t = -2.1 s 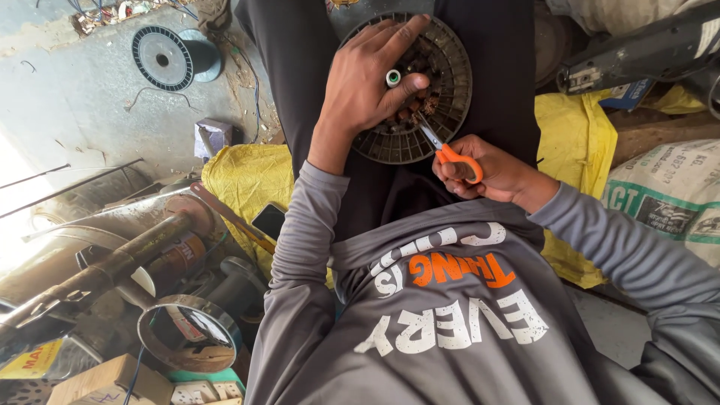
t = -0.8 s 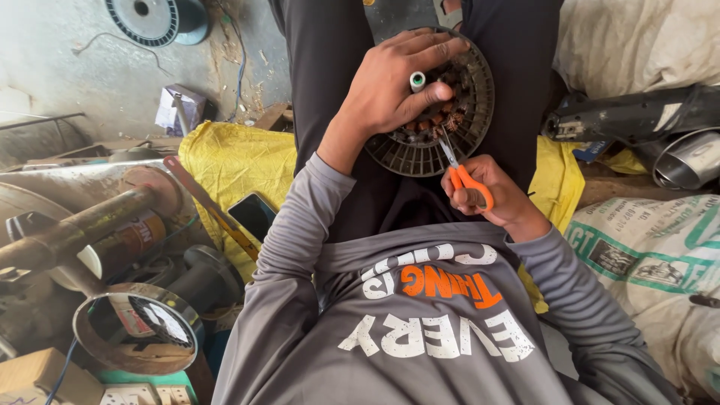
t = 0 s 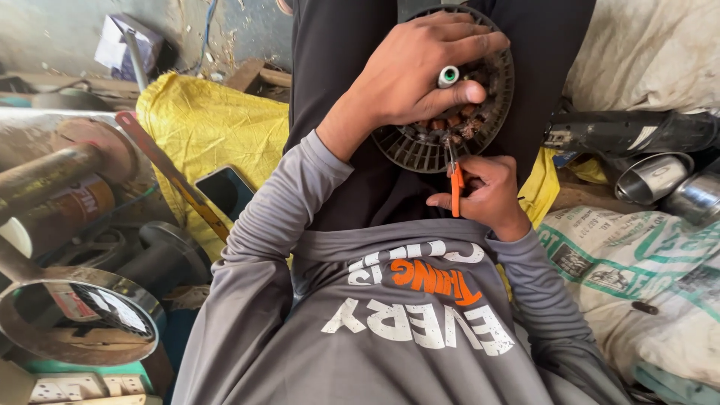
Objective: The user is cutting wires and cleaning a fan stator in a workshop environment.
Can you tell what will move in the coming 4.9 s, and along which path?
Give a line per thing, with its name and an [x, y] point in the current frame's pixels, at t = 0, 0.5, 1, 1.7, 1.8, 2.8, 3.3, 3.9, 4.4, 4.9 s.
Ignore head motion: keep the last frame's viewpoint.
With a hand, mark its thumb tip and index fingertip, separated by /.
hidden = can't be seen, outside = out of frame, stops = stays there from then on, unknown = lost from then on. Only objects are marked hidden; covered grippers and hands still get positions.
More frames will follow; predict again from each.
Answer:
orange-handled scissors: [454, 174] [459, 174] [456, 181] [454, 178] [454, 178] [454, 176] [446, 178] [454, 168] [446, 157] [445, 162]
left hand: [484, 100]/[502, 30] [487, 92]/[497, 28] [479, 87]/[496, 32] [485, 92]/[497, 33] [486, 92]/[496, 34] [476, 77]/[493, 47] [481, 61]/[492, 54] [488, 77]/[492, 46] [489, 90]/[491, 34] [490, 103]/[493, 42]
right hand: [428, 200]/[453, 178] [430, 198]/[451, 171] [435, 213]/[444, 189] [435, 212]/[445, 190] [435, 213]/[444, 191] [427, 203]/[452, 171] [424, 213]/[446, 189] [457, 196]/[438, 187] [433, 183]/[436, 178] [424, 183]/[444, 181]

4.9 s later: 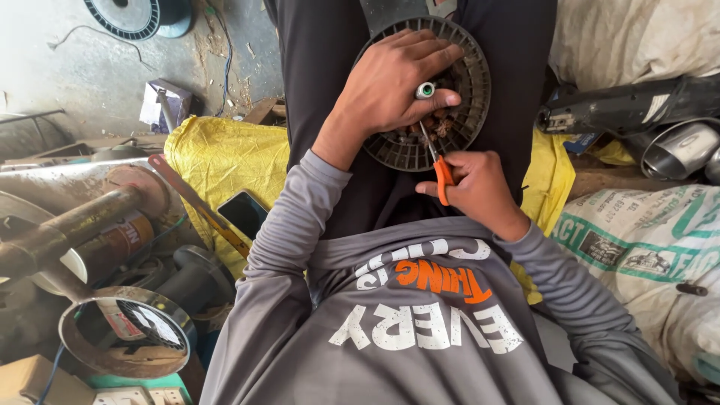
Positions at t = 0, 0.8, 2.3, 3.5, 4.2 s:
orange-handled scissors: [439, 164] [475, 148] [478, 156] [553, 219] [522, 174]
fan stator with copper coils on a round black base: [421, 94] [432, 99] [428, 100] [419, 101] [366, 46]
left hand: [460, 101]/[454, 43] [459, 102]/[461, 61] [449, 103]/[453, 64] [431, 142]/[416, 72] [388, 83]/[351, 13]
right hand: [421, 188]/[441, 183] [443, 189]/[437, 196] [416, 205]/[432, 204] [506, 225]/[525, 220] unknown

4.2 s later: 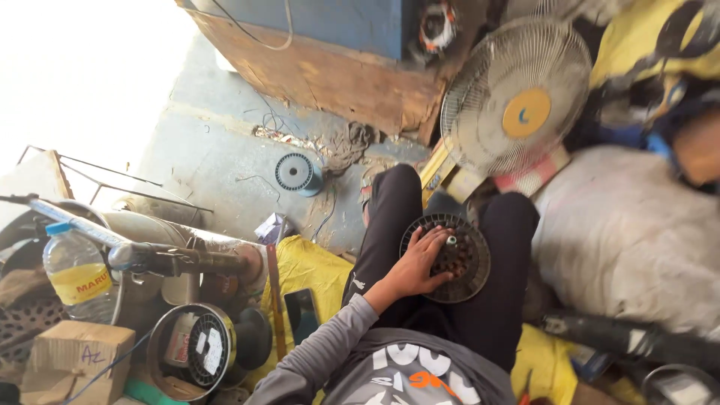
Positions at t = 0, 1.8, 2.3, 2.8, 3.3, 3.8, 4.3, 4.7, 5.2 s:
yellow-handled tin snips: hidden [262, 15] [386, 156] [530, 164] [533, 220] [530, 219] [513, 214] [503, 215] [496, 225]
fan stator with copper coils on a round black base: [446, 258] [454, 227] stops
left hand: [450, 281]/[447, 237] [263, 55]/[278, 75] [379, 197]/[390, 203] [464, 208]/[484, 223] [466, 251]/[491, 268] [483, 187]/[501, 180] [490, 172]/[503, 168] [482, 167]/[496, 162] [496, 182]/[525, 199]

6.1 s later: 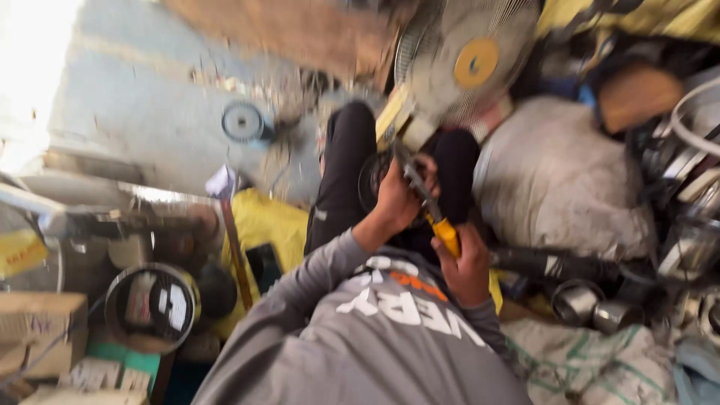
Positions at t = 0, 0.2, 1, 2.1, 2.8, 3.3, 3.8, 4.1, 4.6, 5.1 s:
yellow-handled tin snips: [426, 200] [436, 204] [442, 209] [438, 208] [433, 205] [430, 205] [429, 204] [428, 204] [426, 206] [422, 205]
left hand: [398, 149]/[431, 170] [402, 151]/[440, 174] [414, 158]/[436, 163] [412, 162]/[412, 158] [403, 161]/[402, 159] [400, 162]/[398, 162] [394, 163]/[394, 160] [394, 161]/[395, 160] [393, 163]/[392, 164] [385, 161]/[396, 164]
right hand: [435, 236]/[453, 239] [448, 238]/[456, 235] [448, 265]/[444, 233] [449, 256]/[447, 220] [445, 250]/[450, 244] [442, 247]/[445, 240] [442, 244]/[451, 242] [439, 245]/[444, 241] [435, 247]/[439, 240] [436, 254]/[434, 230]

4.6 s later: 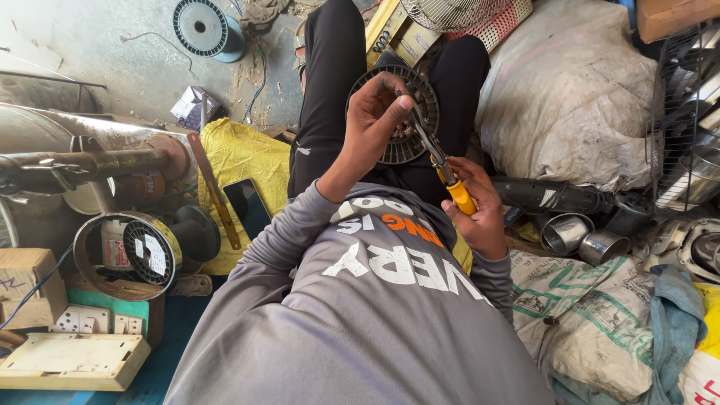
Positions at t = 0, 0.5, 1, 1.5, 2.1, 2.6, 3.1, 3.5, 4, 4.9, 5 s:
yellow-handled tin snips: [439, 156] [434, 155] [433, 156] [433, 157] [434, 151] [438, 147] [450, 137] [429, 140] [417, 157] [436, 167] [441, 149]
left hand: [408, 100]/[404, 100] [398, 98]/[411, 101] [408, 99]/[409, 96] [408, 98]/[403, 87] [405, 99]/[388, 80] [406, 95]/[397, 71] [418, 117]/[435, 103] [406, 107]/[434, 107] [401, 120]/[411, 126] [418, 136]/[441, 137] [413, 106]/[433, 106]
right hand: [441, 201]/[446, 193] [441, 209]/[442, 180] [440, 209]/[442, 177] [438, 206]/[448, 203] [456, 197]/[454, 185] [458, 192]/[456, 184] [437, 201]/[444, 164] [433, 191]/[433, 169] [457, 194]/[456, 181] [463, 150]/[480, 133] [459, 172]/[480, 142]

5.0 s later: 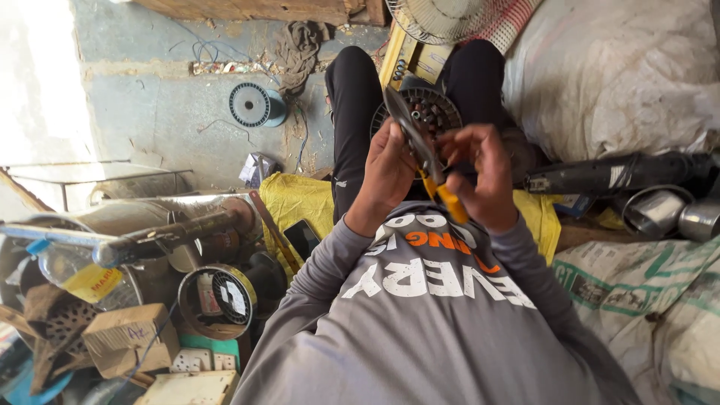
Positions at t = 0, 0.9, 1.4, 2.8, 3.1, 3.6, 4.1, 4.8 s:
left hand: [393, 129]/[413, 122] [395, 118]/[411, 115] [380, 113]/[416, 124] [383, 119]/[405, 130] [383, 119]/[403, 129] [380, 122]/[393, 122] [379, 135]/[392, 130] [392, 133]/[425, 124]
right hand: [440, 173]/[455, 139] [449, 191]/[426, 190] [445, 190]/[423, 191] [445, 188]/[423, 187] [444, 188]/[424, 193] [442, 187]/[425, 196] [449, 187]/[428, 187] [459, 178]/[449, 208]

